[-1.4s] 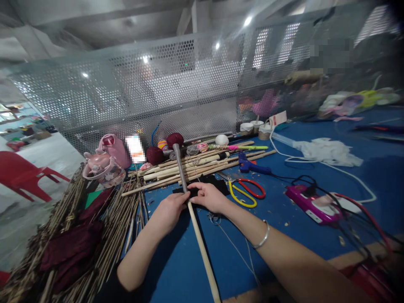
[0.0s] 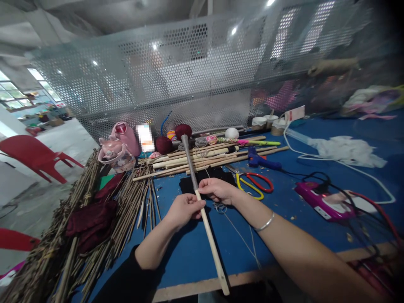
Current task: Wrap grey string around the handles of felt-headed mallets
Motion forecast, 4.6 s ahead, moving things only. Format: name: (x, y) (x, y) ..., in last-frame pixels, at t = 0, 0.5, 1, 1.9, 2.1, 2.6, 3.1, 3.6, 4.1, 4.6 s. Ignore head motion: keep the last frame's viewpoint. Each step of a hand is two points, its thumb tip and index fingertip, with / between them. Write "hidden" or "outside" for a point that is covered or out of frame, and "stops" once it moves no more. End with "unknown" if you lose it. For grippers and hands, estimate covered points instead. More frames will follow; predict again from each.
left hand: (208, 201)/(200, 207) (211, 205)/(204, 207) (209, 206)/(201, 209) (206, 206)/(208, 204) (208, 208)/(206, 208) (212, 212)/(208, 210) (209, 210)/(206, 209) (207, 206)/(207, 208) (203, 200)/(204, 201) (204, 201)/(207, 204)
right hand: (198, 190)/(202, 189) (195, 190)/(200, 191) (193, 193)/(198, 193) (197, 191)/(200, 196) (195, 193)/(202, 193) (195, 194)/(200, 193) (196, 194)/(199, 195) (196, 190)/(200, 193) (196, 189)/(199, 194) (196, 189)/(194, 192)

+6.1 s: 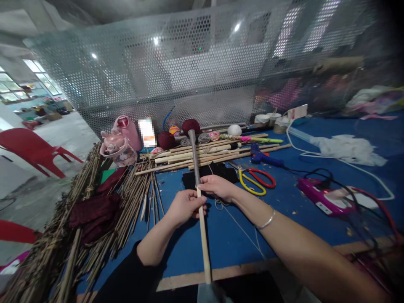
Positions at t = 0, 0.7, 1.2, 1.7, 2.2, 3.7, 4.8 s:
wooden mallet with maroon felt head: (199, 192) (199, 194) (187, 193) (186, 192) (187, 191) (187, 191) (190, 189)
thin grey string: (225, 208) (227, 207) (226, 202) (226, 198) (225, 194) (227, 238) (221, 232)
left hand: (208, 197)/(204, 201) (206, 192)/(203, 195) (193, 186)/(193, 189) (192, 187)/(191, 190) (192, 185)/(192, 191) (192, 186)/(192, 192) (194, 187)/(197, 192)

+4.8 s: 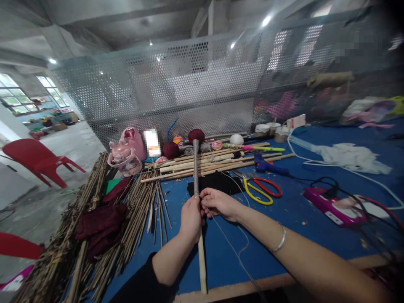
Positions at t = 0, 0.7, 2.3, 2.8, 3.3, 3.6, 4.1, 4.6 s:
wooden mallet with maroon felt head: (197, 199) (199, 200) (194, 199) (195, 196) (197, 196) (198, 196) (197, 197) (206, 199)
thin grey string: (230, 244) (243, 242) hidden (231, 242) (235, 236) (237, 233) (237, 234) (240, 231)
left hand: (200, 197)/(204, 202) (201, 196)/(206, 200) (196, 193)/(199, 200) (197, 192)/(201, 199) (200, 192)/(200, 200) (205, 194)/(200, 200) (197, 195)/(199, 199) (208, 196)/(208, 202)
right hand: (201, 204)/(202, 198) (202, 194)/(198, 193) unknown

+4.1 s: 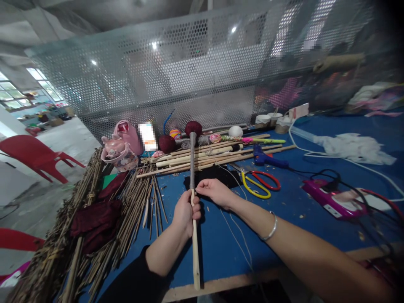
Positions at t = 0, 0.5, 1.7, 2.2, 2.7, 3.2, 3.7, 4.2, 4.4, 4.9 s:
wooden mallet with maroon felt head: (193, 193) (202, 194) (201, 194) (200, 193) (202, 194) (203, 195) (203, 196) stops
left hand: (193, 190)/(195, 194) (204, 191)/(204, 197) (209, 195)/(200, 195) (206, 194)/(203, 192) (210, 197)/(205, 198) (213, 201)/(207, 201) (213, 201)/(207, 204) (214, 202)/(208, 202) (214, 202)/(212, 201) (217, 207)/(215, 205)

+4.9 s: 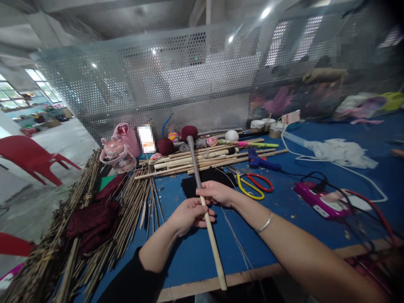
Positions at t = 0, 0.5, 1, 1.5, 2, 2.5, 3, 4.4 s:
left hand: (212, 207)/(211, 205) (210, 207)/(206, 206) (211, 206)/(205, 207) (211, 202)/(209, 203) (211, 204)/(207, 205) (211, 204)/(206, 205) (209, 203)/(206, 204) (208, 202)/(201, 205)

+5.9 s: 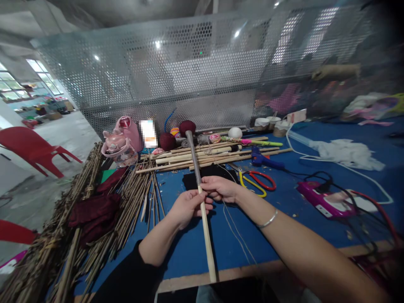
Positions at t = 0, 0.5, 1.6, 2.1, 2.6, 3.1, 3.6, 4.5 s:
left hand: (208, 193)/(209, 197) (210, 195)/(207, 197) (209, 197)/(204, 201) (204, 193)/(202, 197) (195, 189)/(196, 198) (195, 189)/(197, 196) stops
right hand: (200, 186)/(203, 187) (200, 186)/(199, 188) (198, 188)/(202, 191) (198, 192)/(200, 193) (193, 192)/(196, 194) (201, 179)/(200, 178) (196, 183)/(195, 187) (197, 184)/(194, 182)

